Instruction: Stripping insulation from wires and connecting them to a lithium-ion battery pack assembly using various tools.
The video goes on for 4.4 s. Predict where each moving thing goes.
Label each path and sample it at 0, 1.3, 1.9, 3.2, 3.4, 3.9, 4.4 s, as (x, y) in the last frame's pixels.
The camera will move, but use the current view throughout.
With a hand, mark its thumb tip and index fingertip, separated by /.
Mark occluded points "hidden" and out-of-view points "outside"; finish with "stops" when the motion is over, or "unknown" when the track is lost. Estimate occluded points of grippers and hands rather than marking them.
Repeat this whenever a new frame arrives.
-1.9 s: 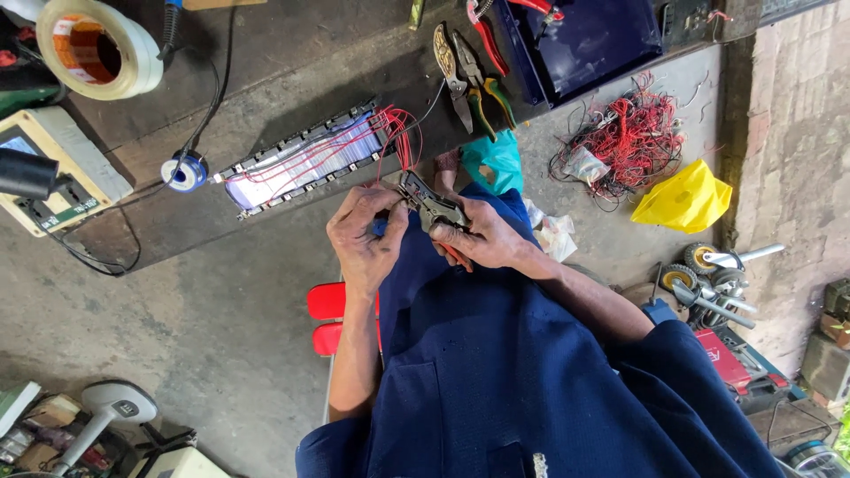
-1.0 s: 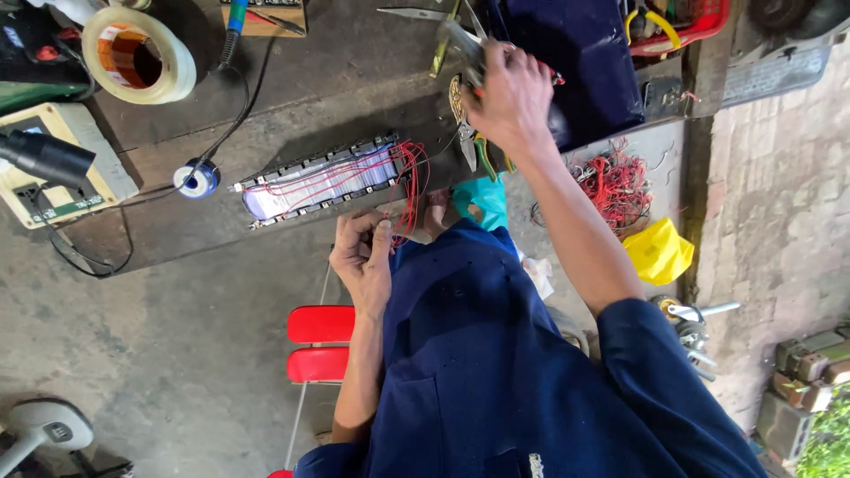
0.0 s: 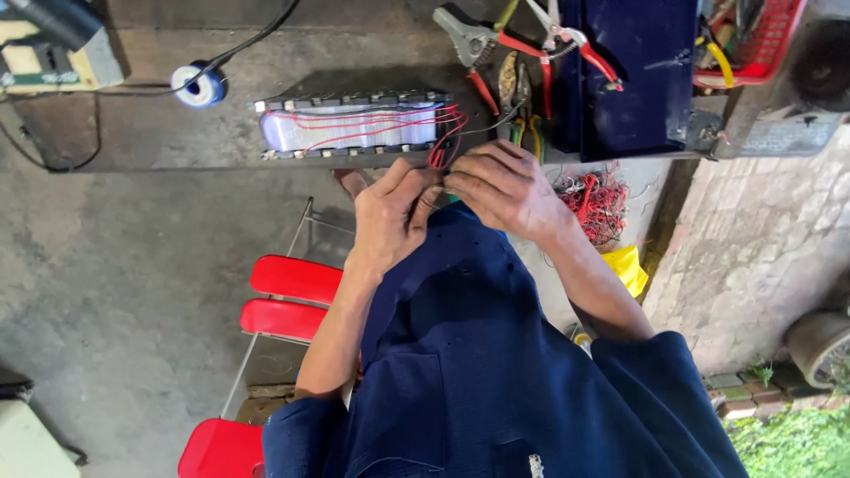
bundle of thin red wires: (442, 151) (427, 162) (426, 162) (372, 198) (385, 200) (431, 156) (391, 196)
left hand: (439, 181)/(443, 183) (418, 184)/(426, 194) (417, 182)/(421, 192) (325, 165)/(322, 162) (315, 167)/(318, 167) (316, 168)/(313, 163) (327, 168)/(334, 178)
right hand: (452, 185)/(445, 177) (444, 185)/(445, 198) (437, 192)/(430, 187) (335, 151)/(335, 149) (341, 154)/(333, 147) (336, 156)/(332, 157) (341, 151)/(339, 152)

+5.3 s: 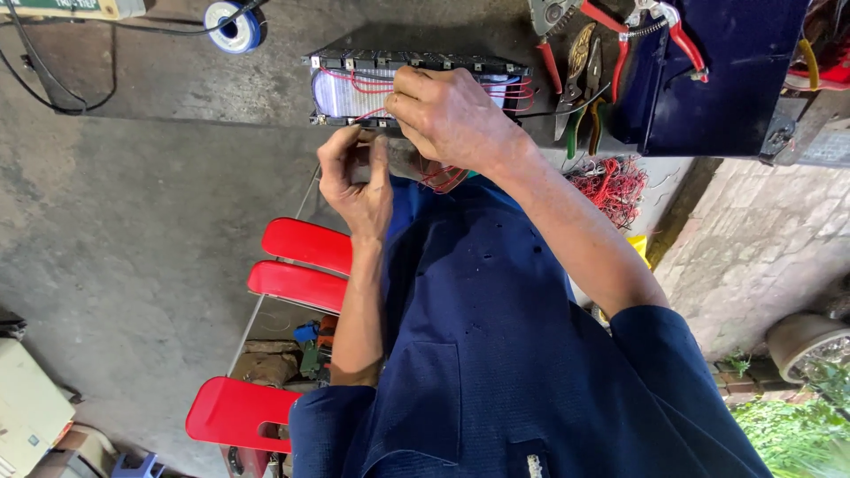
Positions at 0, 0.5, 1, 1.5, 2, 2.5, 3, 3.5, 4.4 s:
bundle of thin red wires: (444, 173) (440, 173) (438, 173) (429, 173) (422, 177) (422, 180) stops
left hand: (379, 141)/(359, 130) (368, 130)/(375, 124) (363, 141)/(368, 123) (362, 156)/(369, 129) (380, 153)/(373, 122) (385, 153)/(381, 150) (380, 141)/(380, 138) (384, 149)/(380, 137) (377, 141)/(380, 139)
right hand: (396, 106)/(406, 111) (397, 103)/(398, 103) (390, 103)/(386, 96) (391, 105)/(389, 100) (387, 107)/(385, 105) (389, 107)/(393, 104) (396, 106)/(399, 113) (389, 113)/(385, 115) (387, 112)/(391, 113)

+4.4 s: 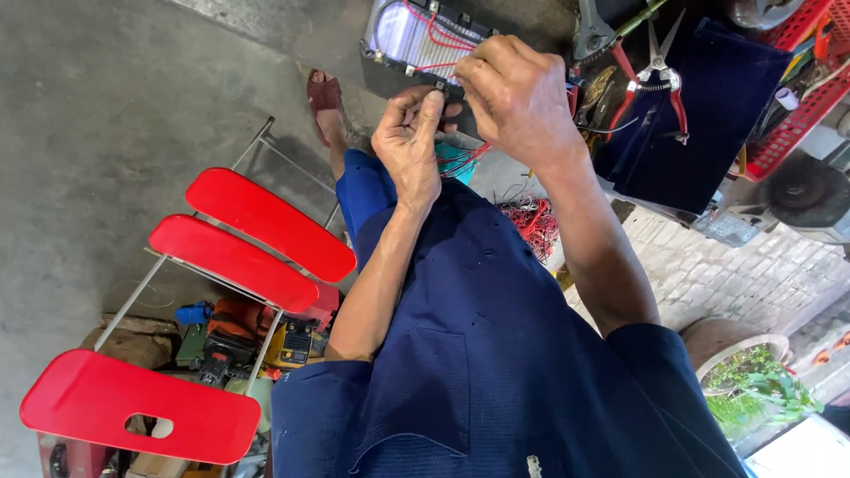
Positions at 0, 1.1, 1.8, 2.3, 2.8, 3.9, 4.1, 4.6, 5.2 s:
bundle of thin red wires: (465, 157) (473, 154) (474, 152) (474, 153) (474, 156) (482, 155) (483, 153) stops
left hand: (435, 98)/(434, 98) (433, 99)/(434, 101) (435, 105)/(437, 100) (432, 102)/(425, 103) (435, 96)/(422, 95) (455, 98)/(442, 92) (418, 98)/(421, 93) (435, 101)/(446, 117) (457, 111)/(444, 100)

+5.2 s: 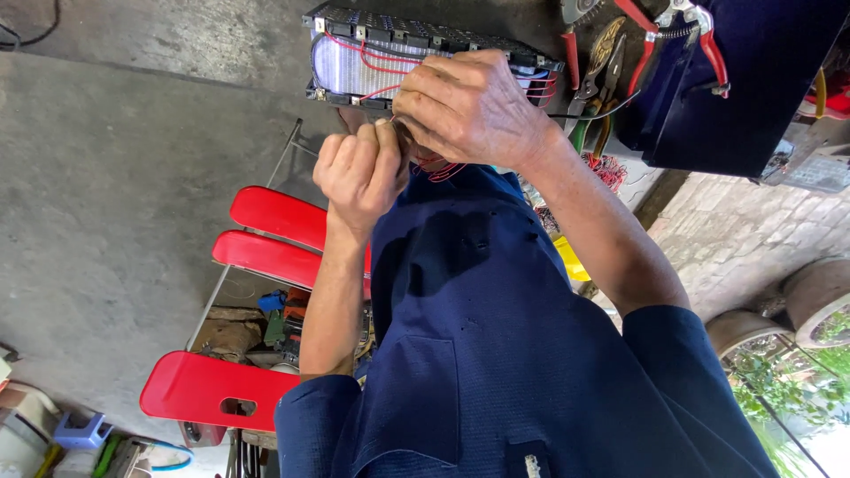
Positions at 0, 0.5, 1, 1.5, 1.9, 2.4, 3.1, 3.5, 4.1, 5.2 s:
left hand: (399, 135)/(387, 124) (385, 118)/(394, 132) (384, 120)/(381, 96) (373, 108)/(383, 106) (375, 109)/(384, 109) (378, 120)/(354, 98) (378, 114)/(357, 95) (379, 114)/(356, 95) (380, 113)/(358, 95) (392, 119)/(382, 119)
right hand: (393, 106)/(405, 102) (394, 105)/(398, 97) (404, 81)/(404, 81) (401, 83)/(404, 79) (399, 87)/(409, 83) (396, 85)/(409, 92) (401, 88)/(407, 94) (400, 91)/(409, 96) (401, 93)/(411, 92) (402, 96)/(402, 87)

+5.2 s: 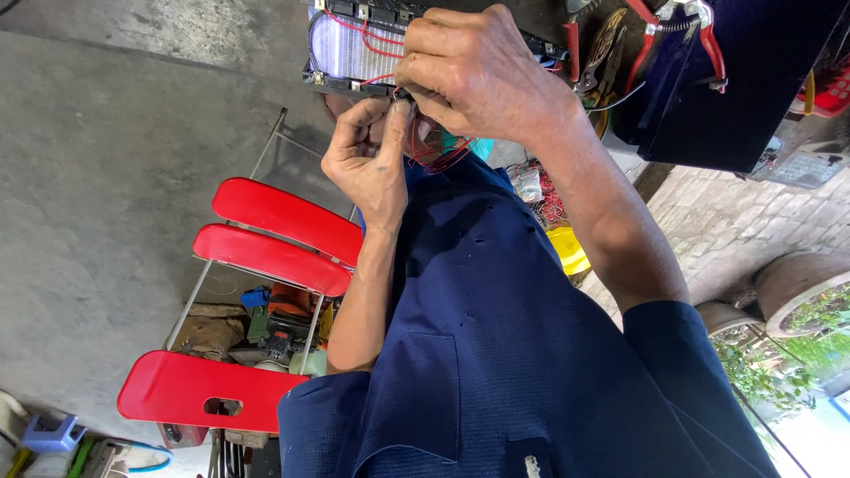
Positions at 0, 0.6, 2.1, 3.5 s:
left hand: (399, 106)/(388, 106) (394, 102)/(390, 108) (398, 112)/(387, 117) outside
right hand: (409, 83)/(410, 73) (415, 75)/(408, 76) (428, 80)/(409, 81) outside

